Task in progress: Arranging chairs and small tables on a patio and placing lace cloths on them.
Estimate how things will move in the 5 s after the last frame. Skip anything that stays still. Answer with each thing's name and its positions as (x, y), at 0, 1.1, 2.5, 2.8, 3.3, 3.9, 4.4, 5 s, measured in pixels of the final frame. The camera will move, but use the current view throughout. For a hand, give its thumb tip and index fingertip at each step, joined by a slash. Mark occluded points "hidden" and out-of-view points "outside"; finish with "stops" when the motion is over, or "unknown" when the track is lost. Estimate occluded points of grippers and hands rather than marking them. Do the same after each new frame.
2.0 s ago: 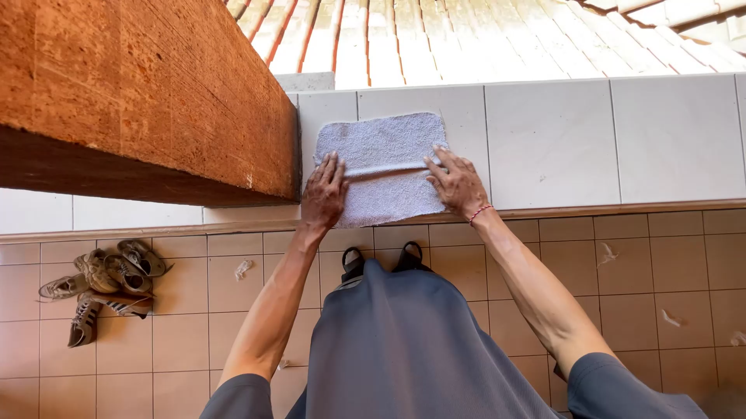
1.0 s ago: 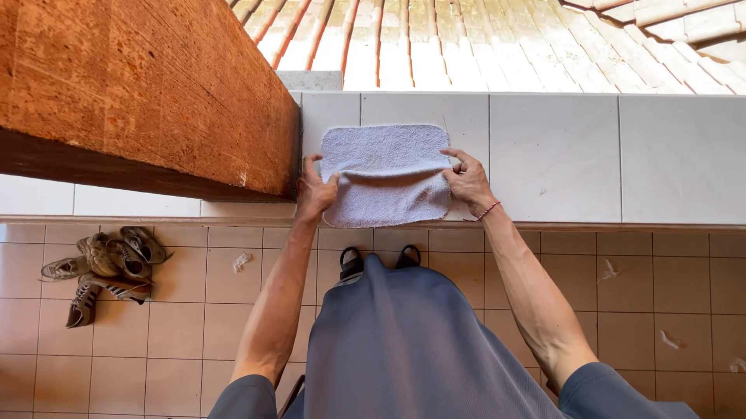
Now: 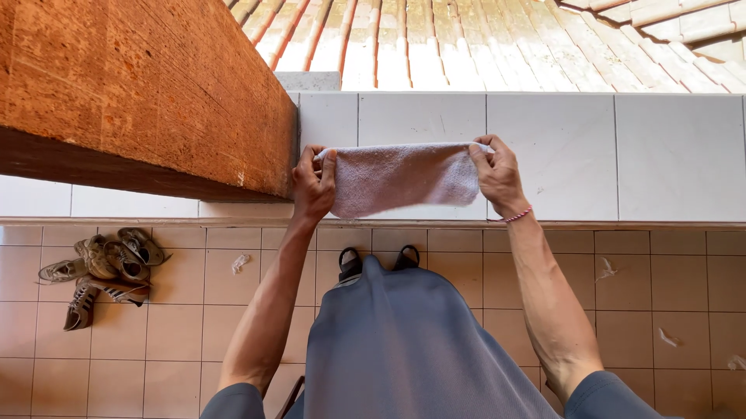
small pale lilac cloth: (404, 177) (418, 199) (384, 213) (339, 302) outside outside outside outside
left hand: (333, 152)/(332, 160) (400, 203)/(399, 194) (381, 230)/(375, 204) (351, 314)/(321, 297) outside outside outside outside
right hand: (472, 147)/(469, 149) (440, 179)/(432, 174) (393, 216)/(389, 206) (336, 308)/(333, 295) outside outside outside outside

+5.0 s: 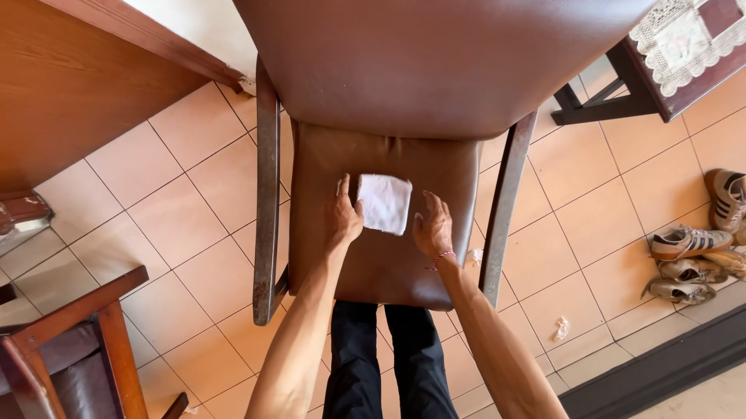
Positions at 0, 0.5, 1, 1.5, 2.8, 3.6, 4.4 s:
brown high-backed armchair: (387, 157) (387, 157) (386, 166) (399, 169) (391, 93) (387, 77) (386, 74)
left hand: (360, 200)/(344, 174) (243, 175)/(238, 175) (255, 156)/(264, 172) (257, 186)/(266, 216) (274, 161)/(291, 180) (280, 150)/(299, 171) (277, 139)/(300, 163)
right hand: (420, 215)/(427, 191) (519, 215)/(533, 212) (524, 182)/(507, 208) (548, 174)/(533, 206) (545, 12)/(544, 61) outside/(532, 41) outside/(529, 37)

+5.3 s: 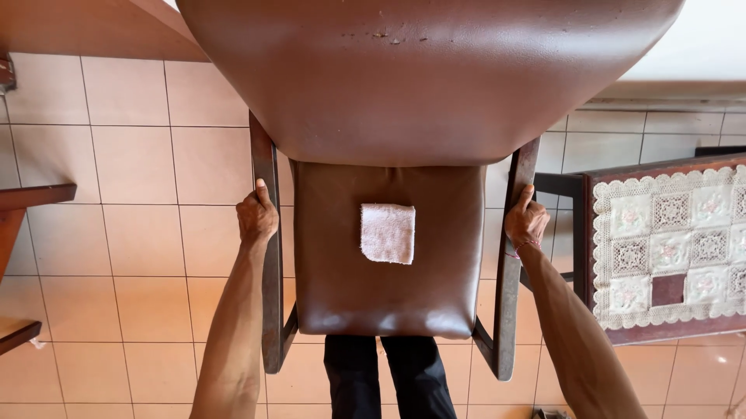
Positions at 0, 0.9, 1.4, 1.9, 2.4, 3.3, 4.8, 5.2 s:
brown high-backed armchair: (390, 180) (471, 318) stops
small dark wooden table: (667, 250) (667, 250) (667, 250) (667, 250) (667, 250) (667, 250) (699, 242) (698, 235)
white lace tablecloth: (673, 247) (673, 247) (673, 247) (673, 247) (673, 247) (673, 247) (688, 238) (686, 232)
left hand: (260, 179)/(269, 209) (316, 359)/(310, 351) outside outside outside (596, 278)/(568, 266) (556, 238)/(550, 258) (554, 235)/(548, 261)
right hand: (529, 183)/(515, 219) outside outside outside outside outside outside outside

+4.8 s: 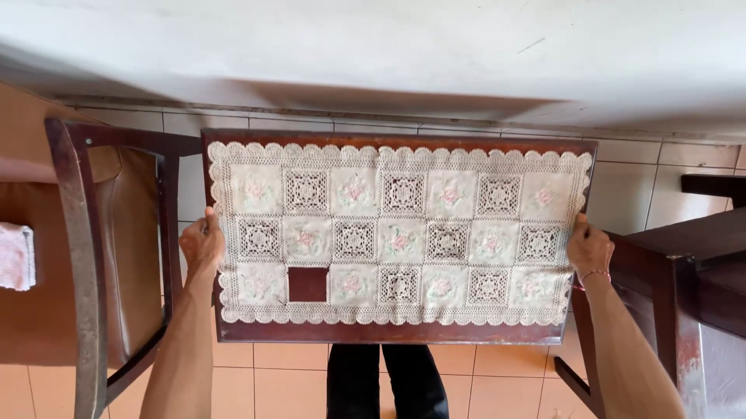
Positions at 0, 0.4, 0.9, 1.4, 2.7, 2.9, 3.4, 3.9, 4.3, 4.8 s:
small dark wooden table: (396, 239) (396, 231) (398, 230) (398, 229) (403, 222) stops
white lace tablecloth: (399, 235) (398, 228) (400, 227) (400, 226) (404, 224) (402, 223) (401, 227) (401, 225) (407, 212) (407, 212)
left hand: (210, 206)/(220, 230) (209, 202)/(216, 233) (211, 202)/(217, 220) (212, 201)/(220, 225) (287, 257)/(267, 224) (287, 259)/(266, 225) (283, 271)/(256, 240) (285, 276)/(262, 242) (285, 272)/(257, 242) (374, 414)/(369, 411)
right hand: (581, 214)/(579, 228) (581, 208)/(577, 220) (581, 207)/(578, 223) (581, 206)/(576, 222) (510, 259)/(533, 230) (512, 257)/(538, 230) (516, 270)/(543, 241) (511, 273)/(536, 243) (511, 276)/(539, 247) outside/(486, 418)

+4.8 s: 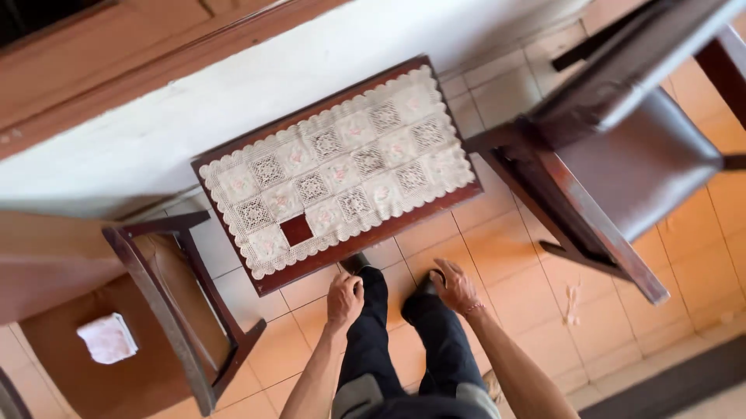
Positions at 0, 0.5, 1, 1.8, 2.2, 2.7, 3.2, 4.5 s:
dark maroon leather armchair: (618, 145) (618, 145) (618, 145) (618, 145) (618, 145) (618, 145) (601, 130) (585, 88)
left hand: (361, 284)/(358, 285) (317, 314)/(309, 315) (510, 349)/(502, 346) (650, 263)/(635, 262) (605, 259)/(596, 260) (560, 206)/(546, 213) (539, 188)/(548, 205) (518, 110)/(521, 138)
right hand: (433, 272)/(437, 257) (576, 385)/(570, 386) outside outside outside (738, 47)/(731, 49) (720, 37)/(726, 60) (714, 7)/(726, 35)

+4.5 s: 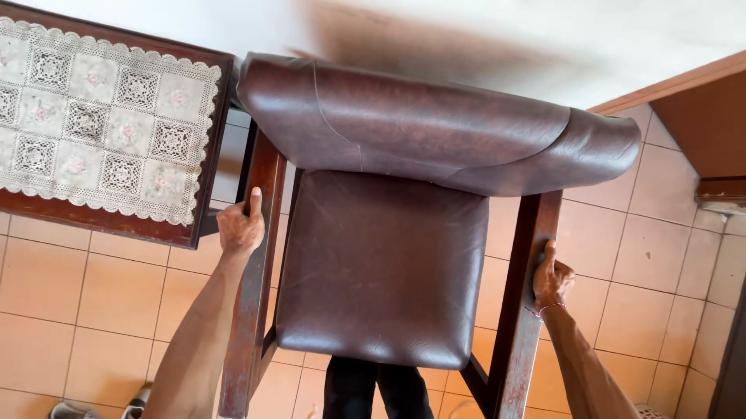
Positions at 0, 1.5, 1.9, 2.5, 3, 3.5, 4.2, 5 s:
dark maroon leather armchair: (390, 227) (384, 215) (386, 215) (376, 209) (376, 209) (376, 209) (376, 209) hidden
left hand: (257, 189)/(254, 224) (262, 168)/(255, 203) (260, 167)/(251, 204) (256, 212)/(235, 191) outside outside outside outside
right hand: (551, 240)/(548, 277) (541, 239)/(531, 271) (539, 238)/(531, 275) (520, 260)/(545, 244) (468, 409)/(469, 399) outside outside outside

